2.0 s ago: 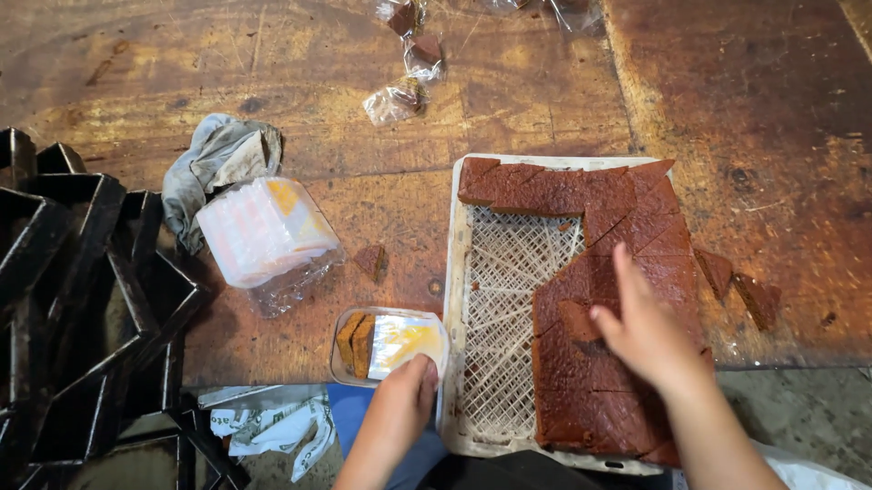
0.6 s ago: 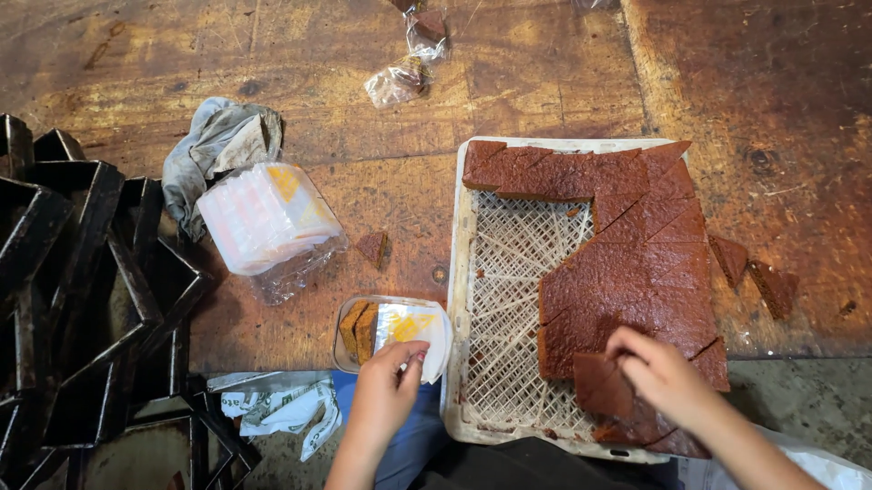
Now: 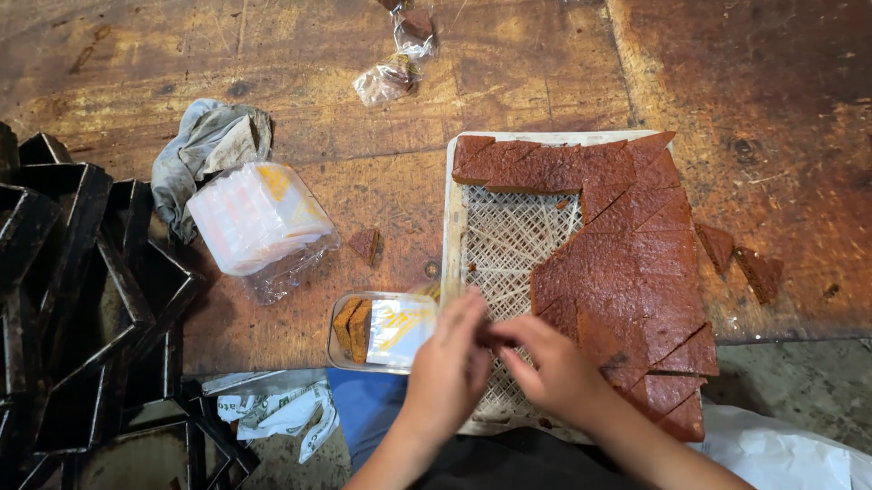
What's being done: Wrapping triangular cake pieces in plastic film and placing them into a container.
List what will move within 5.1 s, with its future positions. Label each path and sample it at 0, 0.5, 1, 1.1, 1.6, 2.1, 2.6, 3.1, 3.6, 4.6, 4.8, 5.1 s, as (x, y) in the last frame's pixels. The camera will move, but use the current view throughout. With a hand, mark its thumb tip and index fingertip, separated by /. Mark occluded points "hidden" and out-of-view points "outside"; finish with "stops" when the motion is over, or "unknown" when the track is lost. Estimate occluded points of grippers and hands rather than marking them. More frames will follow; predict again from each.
triangular brown cake piece: hidden (554, 354) (503, 343) (478, 345) hidden hidden hidden hidden hidden hidden hidden hidden
triangular brown cake piece: hidden hidden hidden hidden (571, 347) (602, 293) (567, 287) (544, 334) hidden hidden hidden hidden
triangular brown cake piece: hidden hidden hidden hidden (551, 280) (551, 280) (536, 254) (508, 249) (486, 262) hidden hidden hidden
triangular brown cake piece: hidden hidden hidden hidden hidden hidden hidden hidden hidden (548, 282) (544, 298) (516, 310)
triangular brown cake piece: hidden hidden hidden hidden hidden hidden hidden hidden hidden hidden (559, 326) (532, 373)
left hand: (478, 348)/(483, 302) (420, 355)/(416, 359) (439, 364)/(463, 324) (447, 362)/(466, 311) (435, 350)/(426, 334) (408, 357)/(406, 361) (440, 357)/(450, 302) (454, 359)/(479, 328) (422, 358)/(428, 349) (418, 357)/(420, 355) (402, 359)/(405, 359) (441, 351)/(466, 320)
right hand: (504, 353)/(490, 332) (681, 304)/(670, 282) (512, 364)/(503, 336) (512, 375)/(479, 340) (588, 295)/(597, 240) (626, 302)/(613, 275) (591, 303)/(583, 285) (553, 321)/(517, 305) (497, 278)/(480, 258) (553, 319)/(535, 292) (571, 317)/(563, 291) (543, 334)/(529, 312)

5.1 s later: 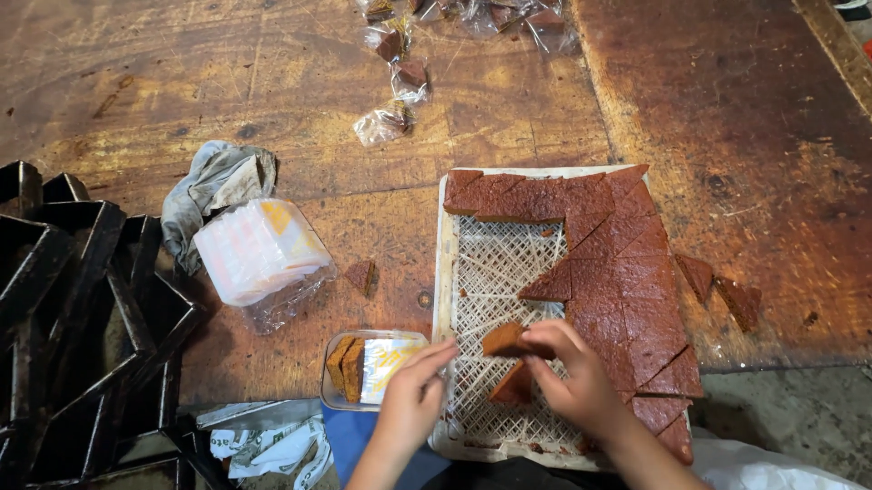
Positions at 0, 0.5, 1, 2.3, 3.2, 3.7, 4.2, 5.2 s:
triangular brown cake piece: (507, 339) (486, 372) (502, 298) hidden hidden hidden hidden hidden
triangular brown cake piece: (514, 385) (514, 385) (514, 385) (476, 352) hidden hidden hidden hidden
triangular brown cake piece: (549, 284) (549, 284) (549, 284) (549, 284) (536, 289) (569, 302) (447, 328) hidden
clear plastic wrapper with yellow print: hidden (387, 369) (520, 328) hidden hidden hidden hidden hidden
clear plastic wrapper with yellow print: hidden hidden (393, 367) (480, 345) hidden hidden hidden hidden
clear plastic wrapper with yellow print: hidden hidden hidden (392, 374) (399, 364) (400, 364) (450, 334) hidden
left hand: (435, 381)/(459, 349) (450, 386)/(457, 329) (447, 384)/(452, 360) (487, 426)/(515, 390) (417, 396)/(425, 386) (407, 381)/(410, 373) (478, 379)/(487, 347) (404, 372)/(416, 373)
right hand: (534, 363)/(519, 340) (515, 400)/(509, 382) (558, 337)/(525, 292) (495, 388)/(490, 348) (526, 264)/(519, 244) (569, 311)/(556, 293) (470, 353)/(477, 312) (489, 242)/(451, 195)

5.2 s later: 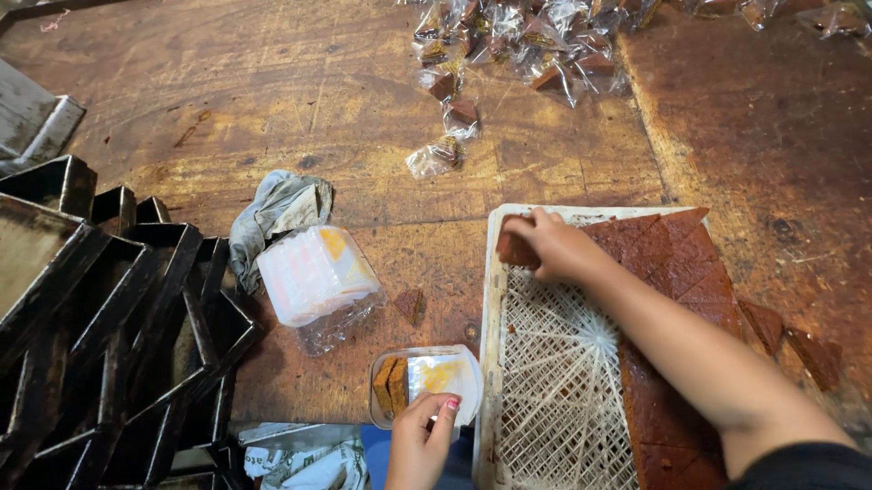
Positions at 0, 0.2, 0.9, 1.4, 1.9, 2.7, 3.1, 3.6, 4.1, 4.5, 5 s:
triangular brown cake piece: hidden (551, 293) (537, 333) (560, 341) (490, 375) hidden hidden hidden hidden hidden hidden
triangular brown cake piece: hidden (549, 322) (532, 360) (532, 360) (532, 360) (508, 379) (534, 359) hidden hidden hidden hidden
triangular brown cake piece: hidden (553, 261) (535, 299) (529, 300) (529, 300) (529, 300) (529, 300) (516, 295) (540, 319) (534, 357) (587, 320)
clear plastic wrapper with yellow print: (443, 381) (445, 379) (445, 381) (446, 380) (494, 370) hidden hidden hidden hidden hidden hidden
clear plastic wrapper with yellow print: hidden hidden hidden hidden (443, 387) (450, 380) (535, 369) hidden hidden hidden hidden
left hand: (451, 402)/(462, 404) (451, 398)/(461, 402) (469, 420)/(476, 417) (468, 410)/(488, 378) (528, 427)/(546, 408) (472, 415)/(493, 385) (536, 436)/(557, 404) (469, 413)/(468, 401) (474, 411)/(468, 403) (463, 406)/(475, 391) (467, 431)/(474, 416)
right hand: (543, 277)/(506, 228) (568, 317)/(567, 252) (541, 353)/(553, 344) (571, 329)/(558, 315) (522, 385)/(528, 387) (523, 393)/(506, 371) (544, 382)/(532, 359) (536, 307)/(512, 281) (552, 333)/(536, 304) (553, 375)/(530, 346) (613, 341)/(601, 304)

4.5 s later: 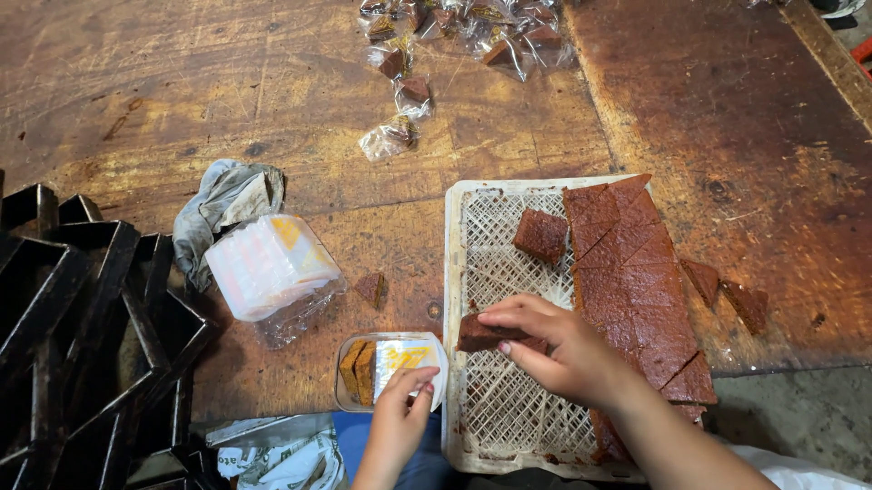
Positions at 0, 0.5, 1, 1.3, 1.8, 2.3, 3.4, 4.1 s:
triangular brown cake piece: (486, 332) (534, 291) (530, 305) (475, 386) hidden hidden hidden hidden
triangular brown cake piece: (535, 341) (535, 341) (535, 341) (535, 341) (524, 348) (487, 371) hidden hidden
triangular brown cake piece: (533, 231) (533, 231) (533, 231) (533, 231) (533, 231) (533, 231) (478, 348) hidden
triangular brown cake piece: (549, 242) (549, 242) (549, 242) (549, 242) (549, 242) (549, 242) (549, 242) (519, 280)
clear plastic wrapper with yellow print: (409, 367) (408, 370) (408, 369) (454, 370) hidden hidden hidden hidden
left hand: (429, 387)/(440, 372) (435, 411)/(440, 396) (427, 389)/(429, 372) (456, 390)/(472, 350) (439, 376)/(432, 389) (460, 393)/(468, 341) (456, 383)/(461, 338) (443, 389)/(430, 398)
right hand: (506, 347)/(481, 321) (559, 309)/(546, 274) (561, 324)/(546, 292) (485, 400)/(467, 379) (533, 333)/(511, 286) (515, 388)/(485, 365) (494, 363)/(484, 345) (511, 262)/(521, 275)

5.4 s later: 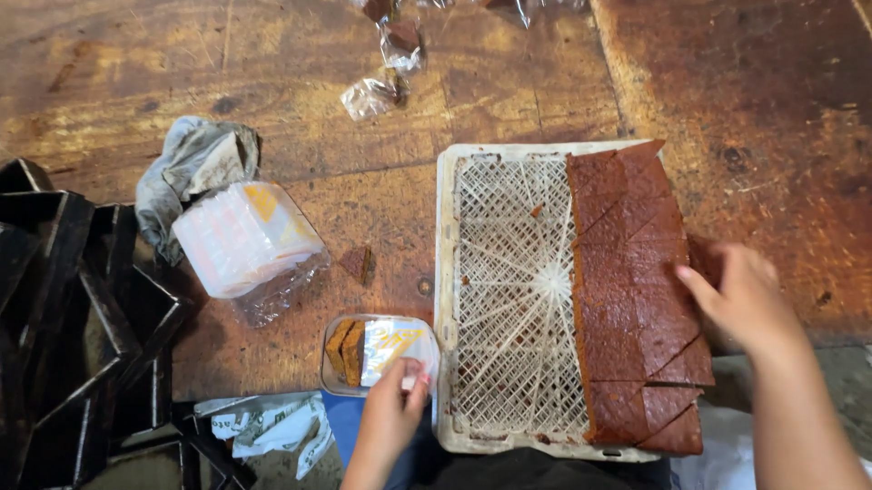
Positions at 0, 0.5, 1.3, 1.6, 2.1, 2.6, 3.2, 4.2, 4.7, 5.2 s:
triangular brown cake piece: (673, 429) (620, 417) (550, 334) (482, 356) (484, 350) hidden hidden hidden hidden hidden
triangular brown cake piece: hidden (591, 399) (509, 349) (508, 353) (506, 358) (505, 364) (473, 347) hidden hidden hidden
triangular brown cake piece: (609, 400) (557, 382) (469, 351) (469, 351) (469, 351) (469, 351) hidden (459, 370) (509, 348) hidden
triangular brown cake piece: (621, 427) (562, 409) (474, 392) (474, 392) (474, 392) (474, 392) (474, 392) (474, 392) (474, 392) (475, 343)
scored brown cake slab: (634, 279) (629, 267) (630, 249) stops
clear plastic wrapper with yellow print: (401, 351) (398, 349) (404, 354) (446, 354) (488, 345) hidden hidden hidden hidden hidden
clear plastic wrapper with yellow print: hidden hidden hidden hidden (402, 357) (407, 351) (470, 347) hidden hidden hidden
left hand: (424, 379)/(422, 376) (428, 365)/(427, 356) (413, 360)/(404, 364) (441, 376)/(455, 328) (514, 430)/(548, 386) (427, 372)/(414, 364) (494, 407)/(518, 373) (432, 374)/(450, 333) (423, 367)/(438, 355) (415, 382)/(425, 367)
right hand: (679, 270)/(709, 250) (646, 421)/(635, 403) (570, 324)/(547, 315) (516, 377)/(508, 354) (507, 348)/(504, 303) (524, 383)/(497, 347) (521, 376)/(506, 335) (463, 370)/(440, 353) (536, 342)/(484, 322) (500, 360)/(477, 329)

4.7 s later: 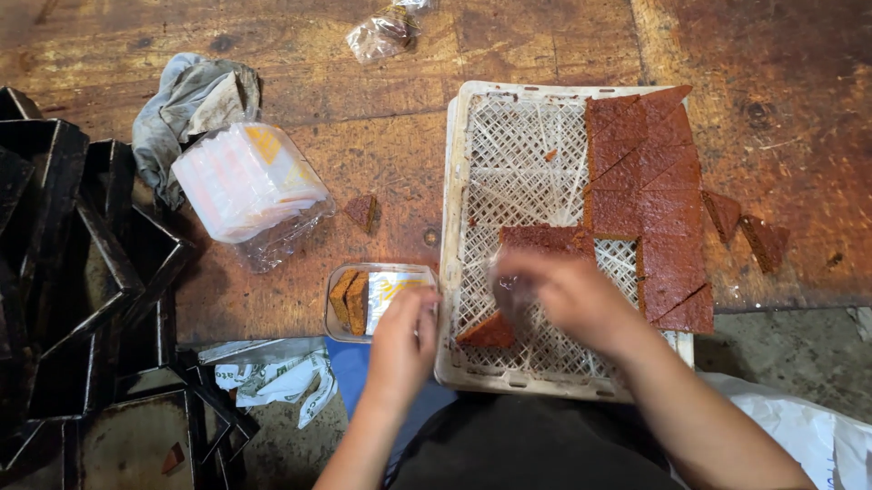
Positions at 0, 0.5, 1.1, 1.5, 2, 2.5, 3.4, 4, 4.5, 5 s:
triangular brown cake piece: (488, 333) (479, 285) (536, 283) hidden hidden hidden hidden hidden hidden hidden
triangular brown cake piece: (523, 253) (523, 253) (520, 259) (518, 263) (524, 270) (491, 265) hidden hidden hidden hidden
triangular brown cake piece: (514, 237) (514, 237) (514, 237) (506, 248) (471, 239) (488, 206) (491, 209) (485, 304) hidden hidden
left hand: (426, 311)/(441, 299) (417, 327)/(427, 313) (432, 321)/(448, 295) (423, 319)/(422, 323) (420, 322)/(428, 279) (426, 337)/(436, 291) (419, 326)/(422, 318) (463, 338)/(479, 290) (433, 324)/(422, 337) (428, 322)/(442, 304)
right hand: (542, 284)/(489, 266) (503, 307)/(481, 276) (542, 269)/(509, 265) (510, 289)/(512, 232) (521, 273)/(500, 266) (511, 286)/(503, 262) (488, 230)/(481, 200) (482, 326)/(487, 295) (541, 282)/(563, 238) (579, 248)/(578, 233)

